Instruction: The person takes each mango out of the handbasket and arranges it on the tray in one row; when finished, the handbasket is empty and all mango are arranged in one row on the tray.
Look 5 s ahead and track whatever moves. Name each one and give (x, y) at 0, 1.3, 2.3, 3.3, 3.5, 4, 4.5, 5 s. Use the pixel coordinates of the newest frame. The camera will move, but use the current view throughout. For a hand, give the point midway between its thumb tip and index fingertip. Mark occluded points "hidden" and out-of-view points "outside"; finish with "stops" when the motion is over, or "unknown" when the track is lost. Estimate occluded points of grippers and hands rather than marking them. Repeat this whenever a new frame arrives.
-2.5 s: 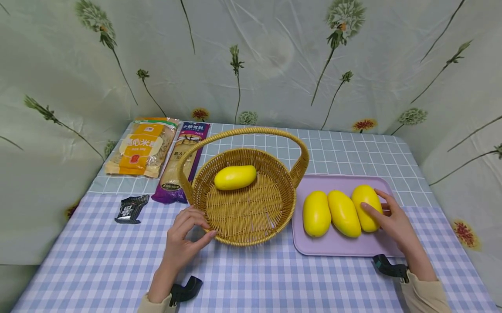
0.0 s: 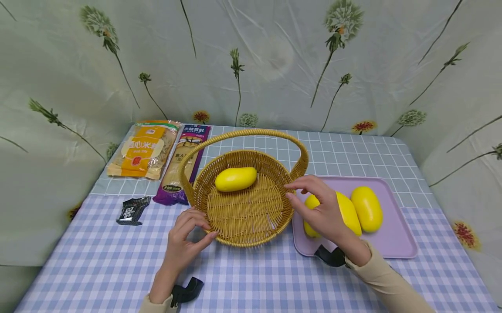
yellow mango: (236, 179) (236, 179) (234, 179) (238, 185) (240, 188) (243, 191) (246, 194) (250, 191)
right hand: (286, 193) (224, 172) (224, 176) (227, 182) (227, 184) (230, 187) (233, 189) (237, 186)

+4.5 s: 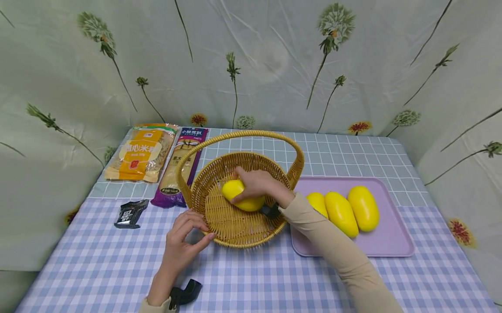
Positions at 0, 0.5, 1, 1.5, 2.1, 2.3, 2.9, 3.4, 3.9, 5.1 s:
yellow mango: (243, 195) (247, 192) (249, 186) (256, 192) (279, 197) (290, 197) (327, 193) (360, 188) (383, 188) (395, 201)
right hand: (231, 191) (234, 187) (240, 180) (250, 187) (280, 193) (291, 193) (332, 187) (365, 180) (389, 180) (400, 192)

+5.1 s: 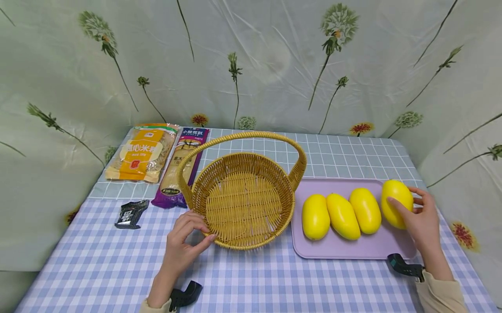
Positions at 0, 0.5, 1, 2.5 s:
right hand: (402, 194) (397, 200) (396, 203) (402, 207)

